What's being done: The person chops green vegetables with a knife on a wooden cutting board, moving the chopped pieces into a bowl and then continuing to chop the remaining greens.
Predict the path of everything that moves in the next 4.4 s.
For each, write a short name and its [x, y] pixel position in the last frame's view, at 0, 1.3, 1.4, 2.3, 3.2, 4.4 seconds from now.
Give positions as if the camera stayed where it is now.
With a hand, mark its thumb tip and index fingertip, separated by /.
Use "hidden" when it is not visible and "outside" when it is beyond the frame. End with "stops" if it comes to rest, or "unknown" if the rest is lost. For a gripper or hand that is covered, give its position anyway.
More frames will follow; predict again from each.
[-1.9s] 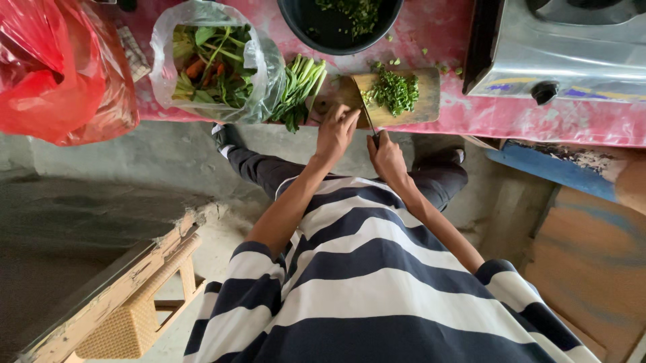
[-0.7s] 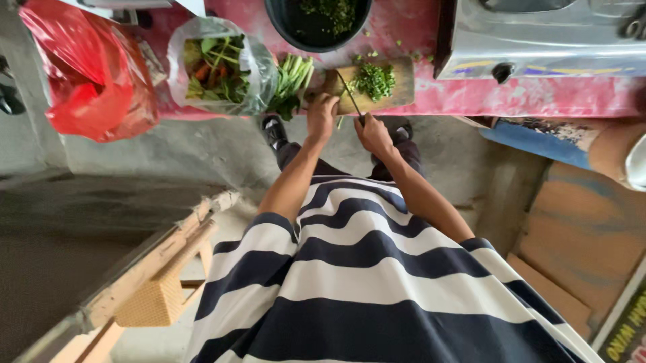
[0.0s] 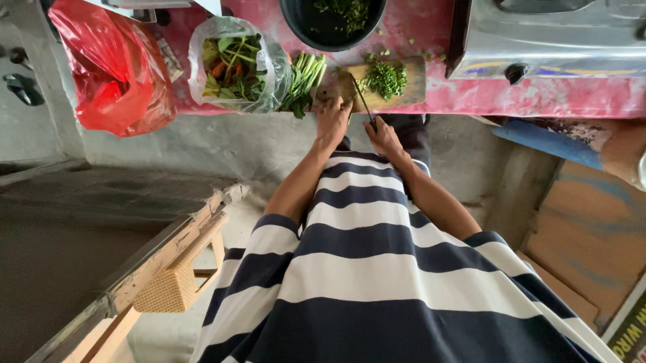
left hand: [345, 112]/[350, 99] [353, 124]/[354, 99] stops
right hand: [364, 122]/[373, 122] [372, 132]/[381, 137] [373, 131]/[380, 135] [369, 132]/[377, 135] [363, 131]/[372, 134] [371, 126]/[378, 125]

